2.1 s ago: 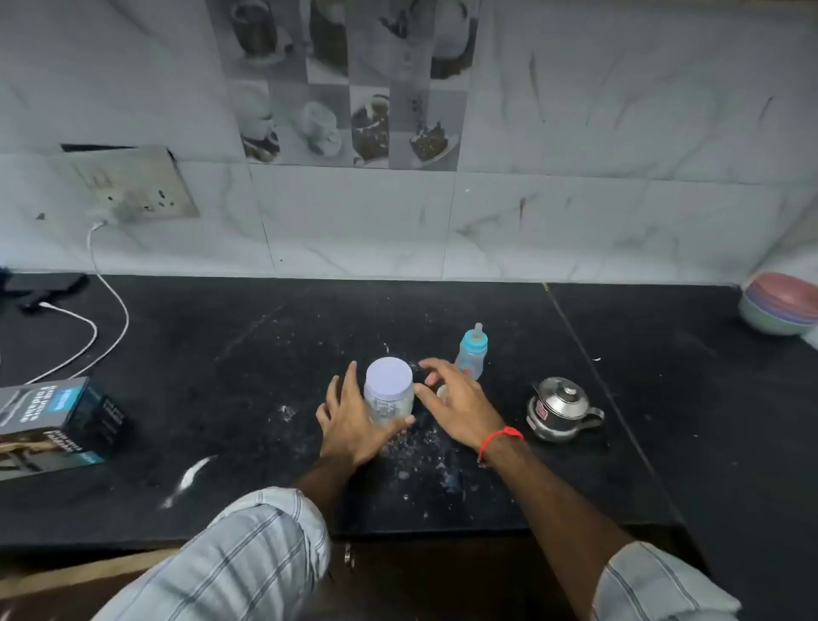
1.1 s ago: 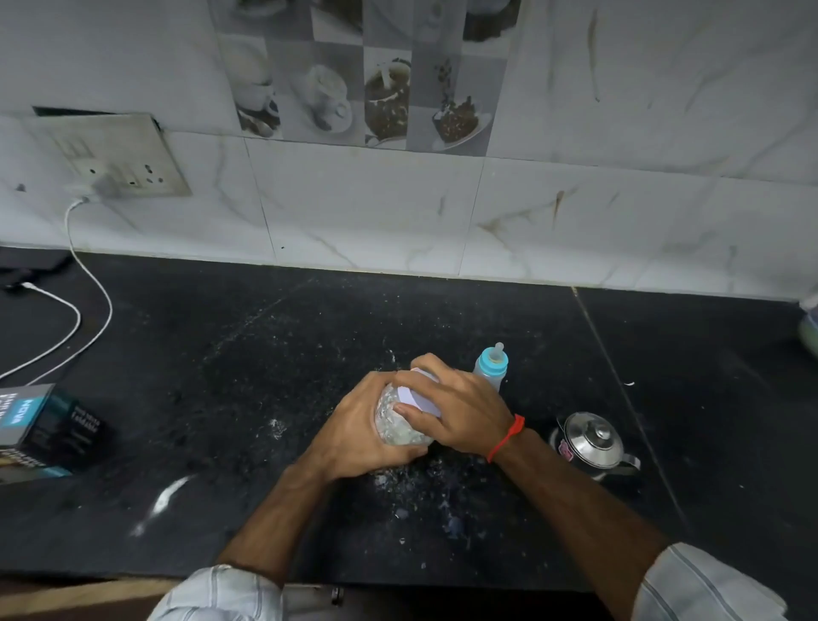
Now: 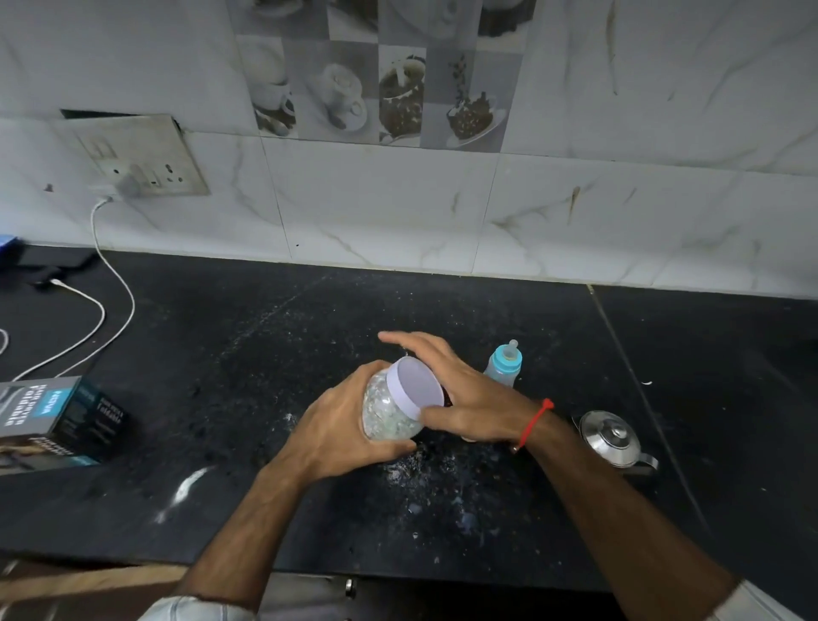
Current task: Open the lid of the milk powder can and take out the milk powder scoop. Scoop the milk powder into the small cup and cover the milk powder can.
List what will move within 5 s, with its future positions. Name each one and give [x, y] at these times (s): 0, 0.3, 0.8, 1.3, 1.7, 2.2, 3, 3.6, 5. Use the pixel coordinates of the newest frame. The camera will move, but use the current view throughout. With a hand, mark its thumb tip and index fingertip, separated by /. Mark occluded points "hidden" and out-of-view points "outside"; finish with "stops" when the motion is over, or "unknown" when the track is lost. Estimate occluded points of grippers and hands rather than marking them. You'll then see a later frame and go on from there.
clear milk powder jar: [390, 407] [388, 411] [366, 404] [371, 395] [391, 393] [394, 388] [400, 411] [394, 407] [391, 401]
lavender jar lid: [417, 385] [425, 392] [407, 478] stops
pale green powder scoop: hidden hidden [376, 402] [378, 400] [400, 393] [418, 388] [419, 386] [421, 385] [485, 413]
left hand: [414, 446]/[393, 363] [413, 459]/[393, 369] [383, 448]/[360, 360] [382, 423]/[358, 348] [404, 421]/[382, 359] [412, 424]/[386, 351] [417, 447]/[395, 373] [414, 447]/[377, 370] [409, 438]/[370, 365]
right hand: [410, 415]/[382, 342] [402, 420]/[398, 366] [391, 513]/[414, 463] [431, 436]/[442, 419] [393, 403]/[413, 398] [410, 388]/[415, 380] [411, 422]/[403, 422] [444, 382]/[444, 392] [507, 432]/[502, 423]

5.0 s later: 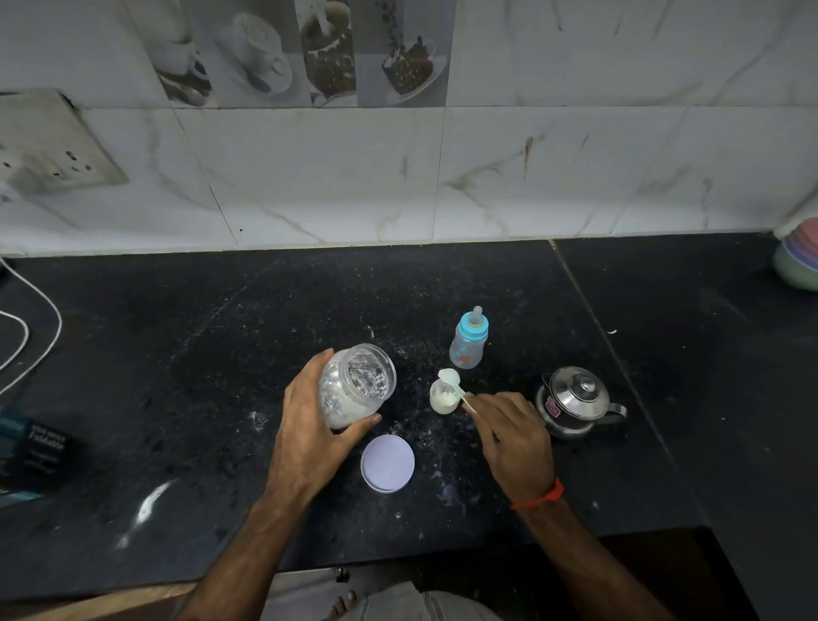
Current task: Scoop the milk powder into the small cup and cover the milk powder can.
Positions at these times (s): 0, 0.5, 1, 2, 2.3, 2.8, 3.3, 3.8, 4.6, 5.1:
clear milk powder jar: [355, 387] [361, 388] [369, 395] [334, 398] [355, 410] [346, 409] [356, 412] [362, 403] [361, 415] [340, 391]
lavender jar lid: [387, 462] [387, 462] [387, 462] [398, 367] [376, 381] [377, 391] [390, 396] [393, 387] [383, 389] [339, 362]
pale green powder scoop: [455, 385] [457, 388] [391, 386] [355, 388] hidden hidden hidden hidden hidden hidden
left hand: [379, 422]/[329, 353] [385, 424]/[338, 353] [395, 433]/[349, 359] [368, 428]/[314, 371] [388, 439]/[345, 367] [374, 446]/[349, 366] [384, 452]/[364, 370] [385, 445]/[364, 359] [400, 451]/[373, 369] [373, 405]/[316, 361]
right hand: [478, 402]/[473, 393] [475, 401]/[472, 390] [419, 369]/[419, 371] [383, 386]/[404, 363] [363, 409]/[377, 363] [352, 424]/[411, 419] [389, 428]/[377, 366] [395, 351]/[424, 384] [359, 398]/[397, 364] [449, 356]/[457, 347]

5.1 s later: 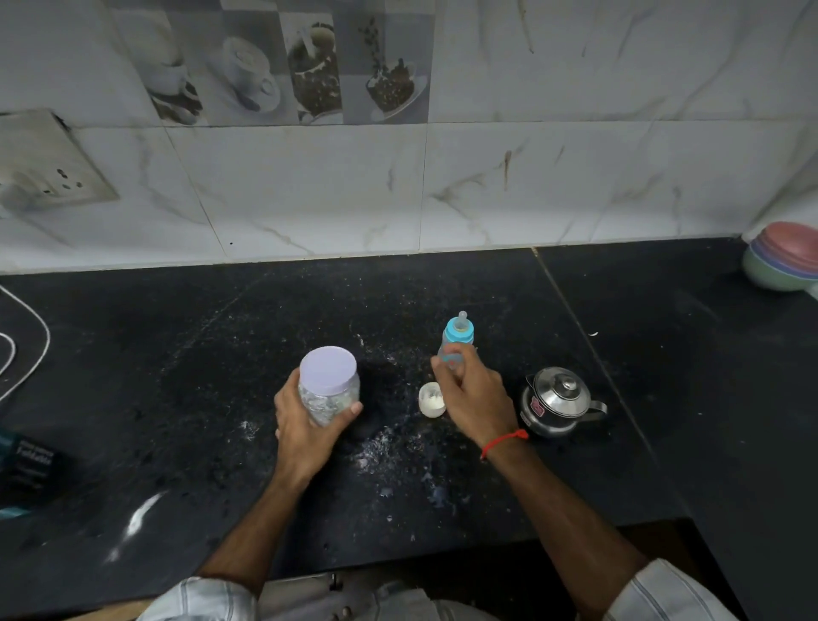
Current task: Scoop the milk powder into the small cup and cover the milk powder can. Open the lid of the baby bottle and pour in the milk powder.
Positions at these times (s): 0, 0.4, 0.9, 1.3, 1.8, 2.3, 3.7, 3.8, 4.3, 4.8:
clear baby bottle: [454, 352] [454, 352] [458, 350] [440, 358] [407, 429] [404, 465] [382, 439] [388, 438] [363, 420] [371, 428]
blue bottle cap with nipple: [460, 329] [460, 329] [460, 329] [455, 328] [415, 390] [419, 426] [410, 426] [413, 424] [456, 425] [455, 441]
left hand: [363, 408]/[306, 368] [374, 428]/[284, 383] [397, 426]/[394, 389] [443, 409]/[409, 354] [439, 429]/[424, 395] [418, 481]/[432, 429] [396, 456]/[382, 416] [399, 460]/[388, 420] [388, 429]/[367, 402] [395, 440]/[373, 410]
right hand: [435, 358]/[443, 350] [429, 399]/[452, 369] [436, 352]/[476, 322] [434, 351]/[454, 322] [377, 399]/[393, 389] [385, 456]/[374, 435] [398, 444]/[388, 379] [400, 425]/[402, 388] [449, 435]/[447, 408] [432, 454]/[448, 403]

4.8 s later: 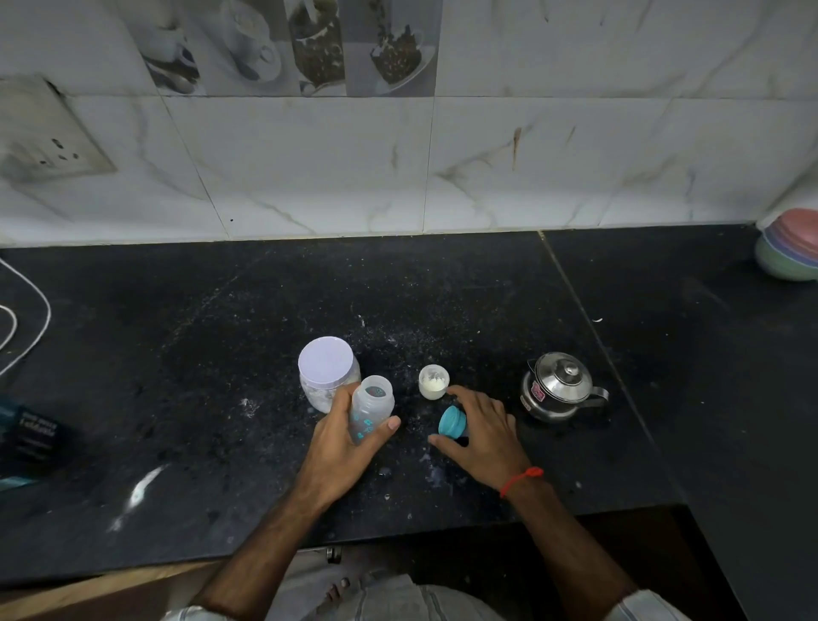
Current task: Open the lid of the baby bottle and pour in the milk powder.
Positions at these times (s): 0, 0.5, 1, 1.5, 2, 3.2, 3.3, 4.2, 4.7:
small translucent cup: [433, 382] [433, 381] [445, 361] [461, 367] [468, 365] [471, 353] [474, 353] [466, 363] [481, 361]
clear baby bottle: [371, 408] [374, 409] [406, 408] [442, 408] [448, 406] [451, 397] [452, 397] [443, 404] [414, 406]
left hand: [394, 420]/[372, 390] [397, 423]/[376, 393] [428, 425]/[407, 390] [461, 424]/[440, 385] [472, 423]/[449, 381] [478, 409]/[456, 367] [478, 410]/[457, 368] [469, 420]/[448, 380] [439, 425]/[416, 388]
right hand: [430, 435]/[448, 386] [426, 400]/[440, 365] [458, 381]/[442, 346] [474, 392]/[444, 354] [484, 380]/[459, 350] [490, 373]/[466, 350] [492, 373]/[468, 350] [477, 388]/[463, 358] [485, 361]/[473, 352]

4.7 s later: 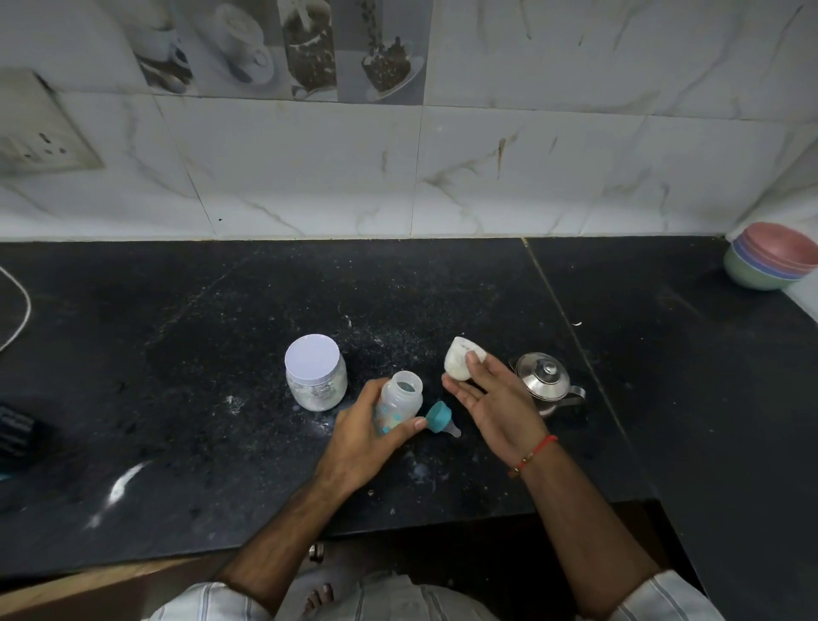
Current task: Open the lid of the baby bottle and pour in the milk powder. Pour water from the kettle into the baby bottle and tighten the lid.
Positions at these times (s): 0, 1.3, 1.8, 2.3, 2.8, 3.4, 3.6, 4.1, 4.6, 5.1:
small translucent cup: [464, 359] [426, 361] stops
clear baby bottle: [399, 402] [440, 385] [472, 376] [480, 387] [474, 396] [468, 397] [467, 400] [465, 404] stops
small steel kettle: [541, 382] [549, 383] [559, 377] [594, 352] [551, 357] [534, 355] [537, 351] [539, 346] [539, 339] [545, 334]
left hand: [423, 420]/[401, 384] [463, 397]/[443, 365] [492, 394]/[478, 364] [505, 406]/[485, 372] [501, 417]/[479, 375] [492, 416]/[472, 375] [490, 419]/[468, 379] [486, 423]/[467, 385] stops
right hand: [467, 359]/[457, 350] [565, 370]/[565, 385] [572, 377]/[575, 385] [599, 330]/[604, 338] [538, 334]/[566, 348] [519, 335]/[541, 343] [524, 332]/[547, 340] [527, 330]/[545, 337] [527, 324]/[549, 331] [530, 320]/[553, 328]

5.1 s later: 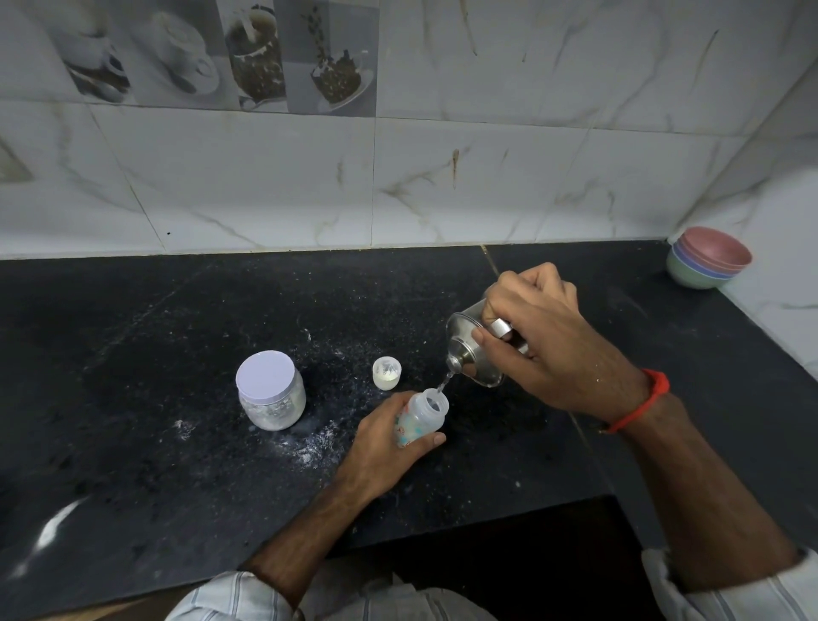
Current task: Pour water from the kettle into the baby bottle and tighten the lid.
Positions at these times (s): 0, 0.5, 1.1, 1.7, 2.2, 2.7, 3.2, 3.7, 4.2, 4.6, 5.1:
clear baby bottle: [421, 417] [420, 417] [420, 415] [421, 414] [427, 411] [426, 400] [383, 413] [341, 428] [343, 431] [348, 425] [361, 428]
blue bottle cap with nipple: [410, 434] [410, 434] [410, 434] [410, 434] [410, 434] [410, 434] [410, 434] [410, 434] [402, 430] [394, 399] [384, 408]
small steel kettle: [484, 344] [487, 344] [486, 339] [487, 333] [488, 338] [489, 363] [486, 388] [479, 385] stops
left hand: [442, 436]/[423, 398] [442, 435]/[424, 397] [441, 434]/[424, 396] [442, 433]/[425, 396] [448, 432]/[432, 394] [451, 418]/[433, 381] [407, 427]/[386, 388] [370, 437]/[344, 405] [370, 445]/[344, 410] [373, 443]/[349, 404] [388, 446]/[369, 398]
right hand: [474, 330]/[495, 337] [474, 331]/[492, 336] [475, 332]/[489, 335] [477, 330]/[493, 333] [477, 333]/[494, 338] [497, 340]/[517, 356] [513, 378]/[516, 388] [507, 383]/[527, 382] [388, 444]/[408, 395] [382, 424]/[382, 379] [393, 423]/[372, 389]

